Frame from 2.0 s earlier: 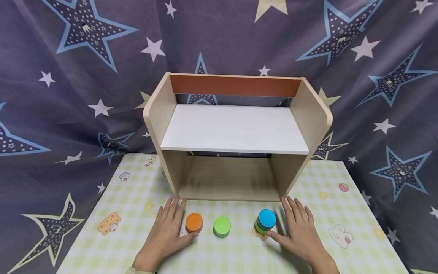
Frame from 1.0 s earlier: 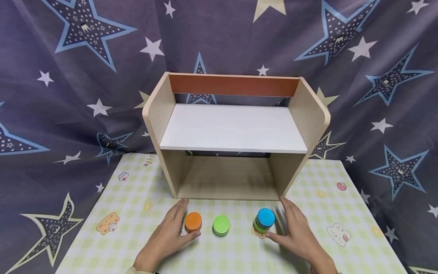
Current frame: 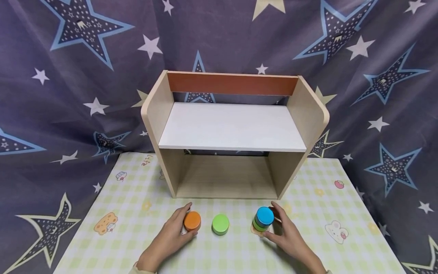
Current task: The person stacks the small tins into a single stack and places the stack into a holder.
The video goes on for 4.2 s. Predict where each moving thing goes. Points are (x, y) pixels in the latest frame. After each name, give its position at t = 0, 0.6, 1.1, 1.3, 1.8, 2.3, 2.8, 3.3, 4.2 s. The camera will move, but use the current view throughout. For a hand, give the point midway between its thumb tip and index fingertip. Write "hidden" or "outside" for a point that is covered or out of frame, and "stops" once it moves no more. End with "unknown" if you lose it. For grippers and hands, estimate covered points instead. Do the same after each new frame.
orange-lidded tin: (192, 221) (192, 221) (192, 221) (193, 220) (199, 218) (207, 215) (215, 214) (221, 215) (228, 214)
left hand: (190, 215) (188, 216) (187, 216) (188, 215) (194, 212) (202, 209) (210, 209) (215, 209) (224, 208)

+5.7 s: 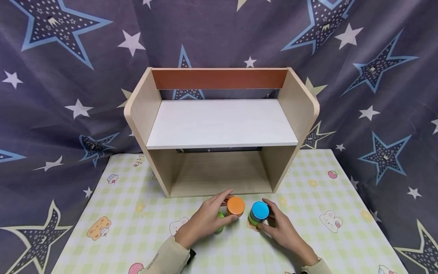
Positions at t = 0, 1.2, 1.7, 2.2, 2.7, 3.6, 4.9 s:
orange-lidded tin: (235, 206) (245, 204) (249, 205) (255, 205) (260, 206) stops
left hand: (230, 202) (240, 200) (244, 201) (250, 201) (255, 202) (257, 203) (226, 204)

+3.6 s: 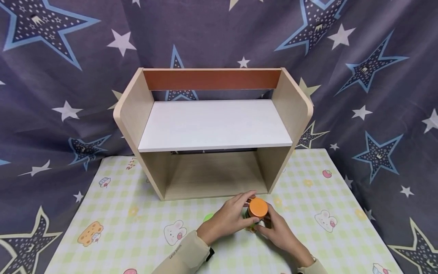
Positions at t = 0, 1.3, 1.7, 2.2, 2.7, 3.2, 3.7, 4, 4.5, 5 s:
left hand: (252, 204) (220, 206) (214, 209) (210, 214) (209, 216) (208, 218) (208, 218) (209, 218) (210, 214) (213, 211)

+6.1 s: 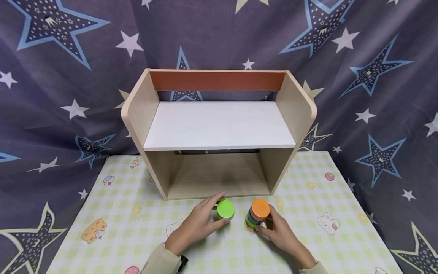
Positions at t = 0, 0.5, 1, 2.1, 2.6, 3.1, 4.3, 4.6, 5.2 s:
green-lidded tin: (225, 209) (230, 207) (235, 205) (247, 203) (252, 202) (258, 203) (263, 205) stops
left hand: (223, 205) (227, 202) (231, 200) (243, 197) (249, 197) (254, 197) (261, 200) (261, 200) (257, 200)

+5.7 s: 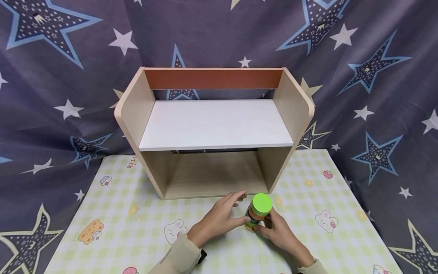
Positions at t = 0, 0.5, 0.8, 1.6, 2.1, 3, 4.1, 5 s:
orange-lidded tin: (257, 214) (257, 214) (257, 214) (257, 214) (257, 214) (258, 214) (247, 211) (227, 211)
green-lidded tin: (261, 205) (261, 205) (261, 205) (261, 205) (261, 205) (262, 204) (251, 200) (232, 198)
blue-lidded tin: (255, 219) (255, 219) (255, 219) (255, 219) (255, 219) (254, 219) (245, 216) (228, 216)
green-lidded tin: (252, 224) (252, 224) (252, 224) (252, 224) (252, 224) (252, 224) (243, 221) (226, 222)
left hand: (243, 203) (241, 207) (241, 209) (244, 211) (245, 211) (245, 210) (238, 208) (222, 208)
right hand: (248, 214) (248, 214) (249, 215) (250, 214) (252, 214) (251, 215) (242, 211) (225, 209)

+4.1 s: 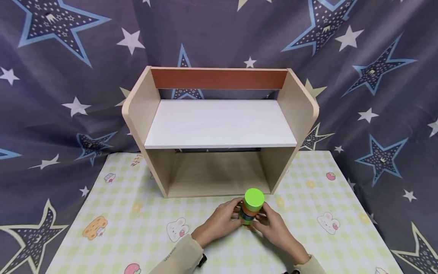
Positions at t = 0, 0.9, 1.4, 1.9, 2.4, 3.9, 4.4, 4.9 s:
orange-lidded tin: (250, 210) (233, 209) (228, 208) (228, 206) (229, 201) (230, 186) (229, 182) (232, 176)
green-lidded tin: (254, 199) (234, 197) (230, 197) (230, 194) (231, 189) (232, 173) (232, 167) (234, 160)
blue-lidded tin: (248, 215) (231, 215) (226, 215) (226, 213) (227, 208) (228, 195) (227, 190) (229, 185)
green-lidded tin: (246, 221) (229, 221) (225, 220) (225, 218) (227, 214) (227, 202) (226, 198) (228, 194)
left hand: (240, 208) (224, 207) (219, 207) (219, 204) (220, 201) (218, 190) (218, 186) (218, 181)
right hand: (244, 211) (228, 208) (224, 208) (223, 205) (225, 202) (227, 190) (226, 187) (228, 182)

